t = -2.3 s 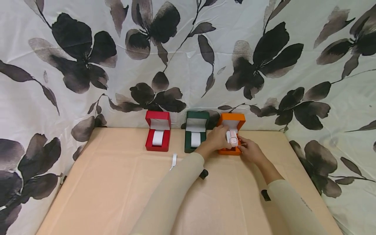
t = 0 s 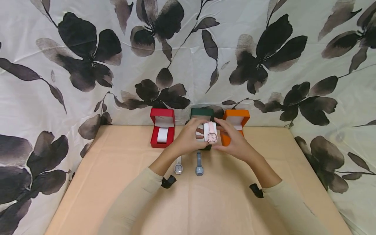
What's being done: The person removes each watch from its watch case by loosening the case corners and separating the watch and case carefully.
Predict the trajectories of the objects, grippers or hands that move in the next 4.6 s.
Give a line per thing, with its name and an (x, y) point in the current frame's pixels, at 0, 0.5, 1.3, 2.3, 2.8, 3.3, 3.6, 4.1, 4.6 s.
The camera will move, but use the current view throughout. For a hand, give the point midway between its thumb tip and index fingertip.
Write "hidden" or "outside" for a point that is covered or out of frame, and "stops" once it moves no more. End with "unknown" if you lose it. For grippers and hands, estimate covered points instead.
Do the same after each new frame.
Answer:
pink wristwatch: (212, 135) (205, 139) (202, 145) stops
white watch cushion: (209, 133) (202, 136) (199, 140) (199, 142) stops
left hand: (212, 132) (206, 136) (201, 141) (201, 143) stops
right hand: (218, 134) (210, 137) (204, 143) (203, 144) stops

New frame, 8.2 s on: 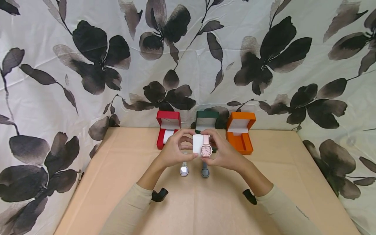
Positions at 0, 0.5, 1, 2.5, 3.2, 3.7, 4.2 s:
pink wristwatch: (206, 148) (206, 149) (211, 148) (221, 163) (222, 166) (222, 167) (223, 171)
right hand: (206, 147) (207, 147) (210, 145) (222, 162) (222, 164) (222, 166) (224, 167)

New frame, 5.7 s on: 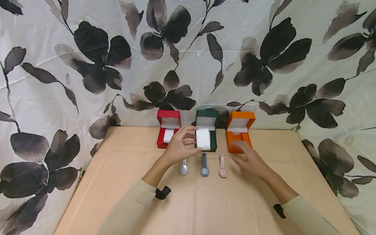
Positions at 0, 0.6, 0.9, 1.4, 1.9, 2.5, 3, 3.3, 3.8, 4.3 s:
white watch cushion: (203, 139) (213, 136) (218, 135) (228, 136) (234, 135) (240, 137) stops
left hand: (204, 140) (214, 136) (219, 135) (229, 136) (236, 134) (242, 136) stops
right hand: (236, 151) (249, 143) (254, 140) stops

